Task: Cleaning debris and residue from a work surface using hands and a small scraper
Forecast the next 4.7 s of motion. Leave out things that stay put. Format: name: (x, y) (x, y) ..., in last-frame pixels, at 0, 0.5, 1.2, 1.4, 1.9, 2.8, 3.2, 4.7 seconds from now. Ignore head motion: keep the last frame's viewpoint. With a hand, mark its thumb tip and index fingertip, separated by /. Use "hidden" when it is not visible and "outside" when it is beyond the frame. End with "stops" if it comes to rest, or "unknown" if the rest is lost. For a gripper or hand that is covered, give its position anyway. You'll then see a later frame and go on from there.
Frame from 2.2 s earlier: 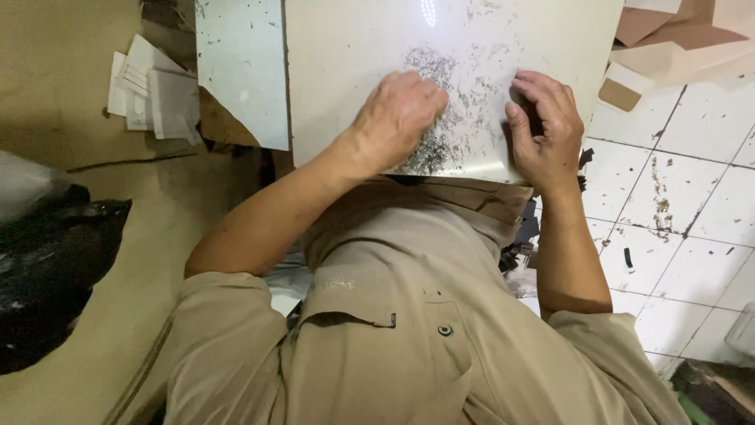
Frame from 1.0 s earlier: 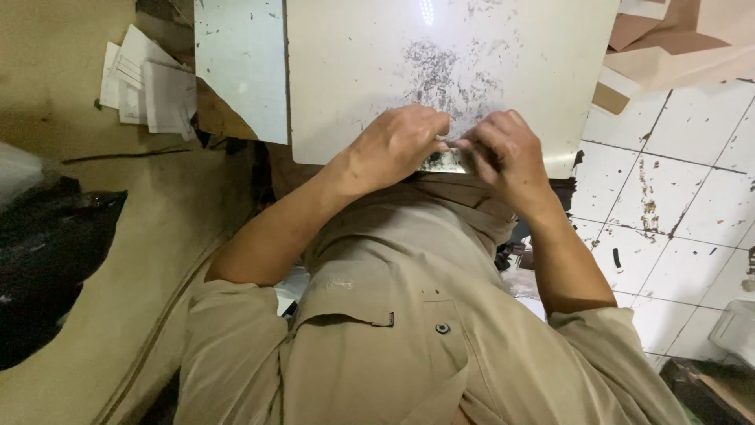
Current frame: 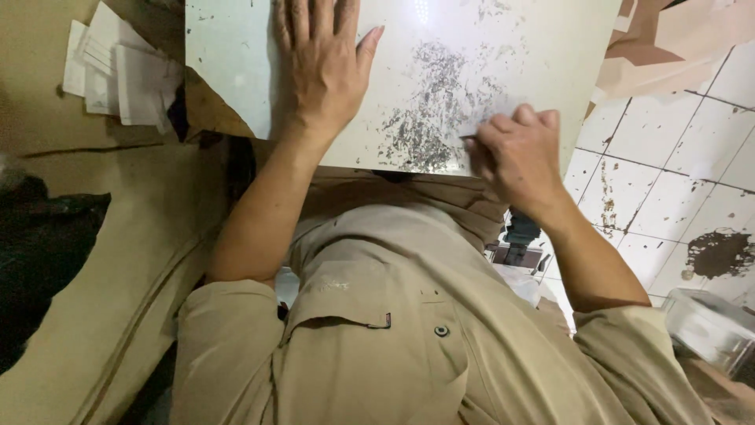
small metal scraper blade: (468, 139) (424, 137) (421, 134) (414, 117) (422, 92) (389, 113) (362, 156) (514, 104)
left hand: (384, 23)/outside (381, 19)/outside (383, 21)/outside (384, 21)/outside (382, 21)/outside (384, 22)/outside (379, 18)/outside (432, 170)/(447, 123)
right hand: (454, 146)/(471, 150) (435, 136)/(444, 141) (419, 129)/(442, 136) (424, 118)/(443, 133) (420, 119)/(426, 118) (402, 123)/(394, 122) (382, 132)/(366, 145) (506, 113)/(514, 120)

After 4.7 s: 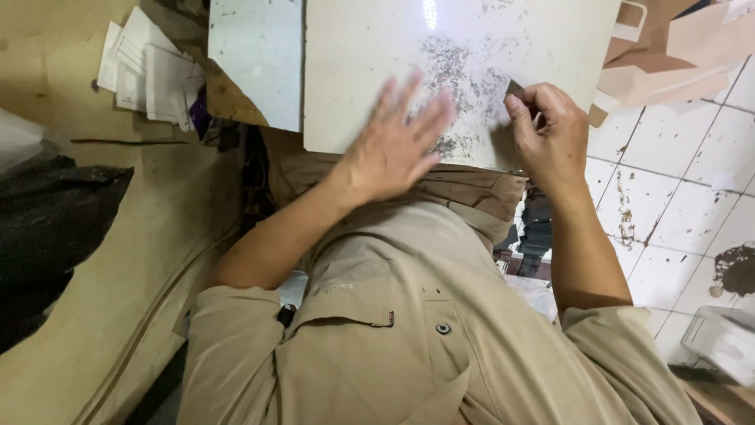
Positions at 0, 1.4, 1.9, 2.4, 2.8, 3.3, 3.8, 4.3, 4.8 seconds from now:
small metal scraper blade: (514, 91) (505, 24) (460, 45) (431, 79) (463, 73) (455, 73) (480, 52) (418, 30) (474, 34)
left hand: (436, 159)/(450, 113) (415, 65)/(409, 69) outside outside outside outside outside outside outside
right hand: (507, 100)/(516, 107) (502, 27)/(512, 47) (489, 25)/(476, 39) (452, 56)/(455, 81) (463, 72)/(473, 81) (460, 70)/(472, 97) (469, 70)/(474, 56) (436, 31)/(442, 52) (461, 35)/(481, 47)

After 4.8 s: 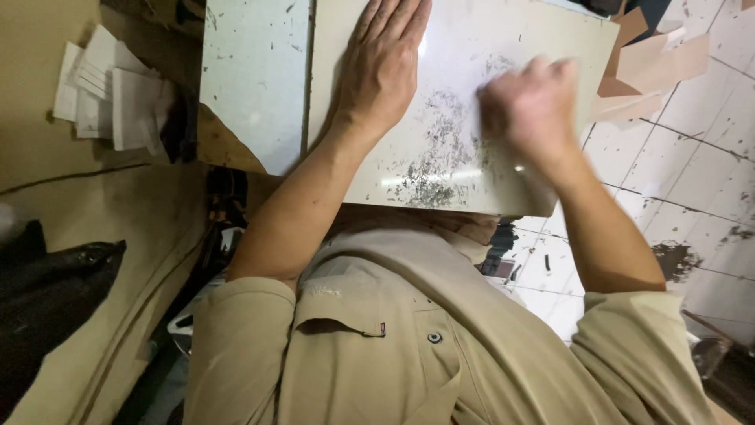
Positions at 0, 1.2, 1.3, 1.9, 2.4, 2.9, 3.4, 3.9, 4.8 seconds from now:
small metal scraper blade: (483, 94) (483, 75) (456, 104) (448, 98) (508, 70) (444, 140) (450, 146) (500, 152) (514, 106)
right hand: (470, 94)/(488, 107) (512, 70)/(525, 69) (488, 84)/(501, 91) (500, 71)/(502, 79) (509, 84)/(509, 106) (469, 122)/(473, 149) (484, 125)/(501, 146) (492, 154)/(497, 162) (507, 112)/(510, 119)

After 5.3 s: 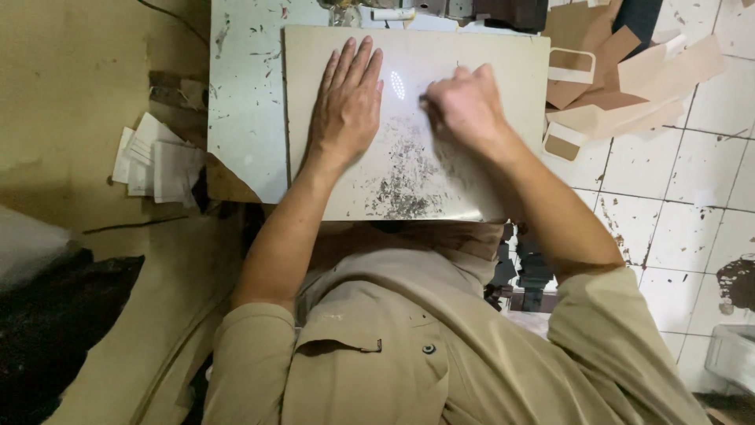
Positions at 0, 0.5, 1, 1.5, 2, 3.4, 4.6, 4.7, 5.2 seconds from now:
small metal scraper blade: (425, 100) (461, 116) (494, 103) (424, 110) (406, 73) (426, 43) (422, 121) (402, 80) (415, 147)
left hand: (377, 85)/(378, 49) (419, 99)/(408, 50) (449, 222)/(466, 201) (435, 125)/(431, 112) (407, 77)/(403, 87) (413, 60)/(425, 73) (411, 111)/(406, 129) (401, 84)/(394, 111) (402, 145)/(402, 153)
right hand: (425, 90)/(444, 105) (458, 121)/(459, 135) (492, 108)/(490, 102) (429, 127)/(428, 121) (527, 130)/(528, 120) (536, 127)/(534, 119) (533, 127)/(530, 121) stops

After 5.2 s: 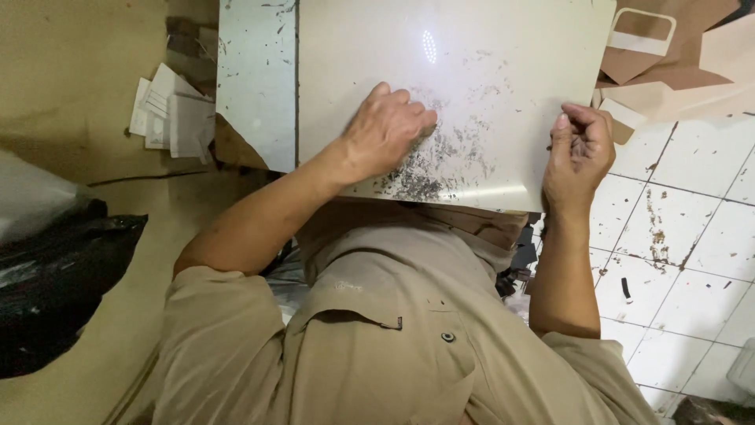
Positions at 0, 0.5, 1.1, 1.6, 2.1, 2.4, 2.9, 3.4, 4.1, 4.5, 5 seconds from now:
small metal scraper blade: (431, 125) (412, 123) (405, 173) (402, 169) (399, 168) (395, 173) (377, 168) (362, 160) (367, 142) (389, 137) (423, 185)
left hand: (416, 122)/(416, 131) (397, 130)/(394, 146) (388, 171)/(392, 176) (381, 162)/(386, 176) (394, 174)/(391, 187) (389, 176)/(385, 182) (365, 169)/(370, 174) (361, 167)/(363, 176) (369, 150)/(369, 159) (386, 149)/(383, 158) (402, 177)/(413, 182)

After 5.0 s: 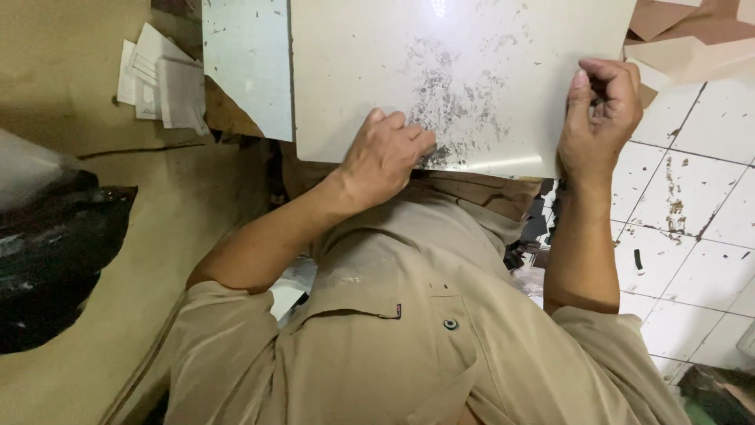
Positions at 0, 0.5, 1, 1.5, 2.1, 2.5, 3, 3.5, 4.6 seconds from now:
small metal scraper blade: (431, 149) (431, 116) (454, 149) (448, 148) (451, 121) (455, 143) (451, 155) (437, 116) (457, 142)
left hand: (408, 141)/(419, 147) (411, 118)/(419, 128) (427, 139)/(436, 149) (425, 136)/(432, 143) (426, 115)/(439, 119) (433, 121)/(432, 130) (432, 146)/(433, 146) (421, 107)/(420, 116) (428, 115)/(432, 137)

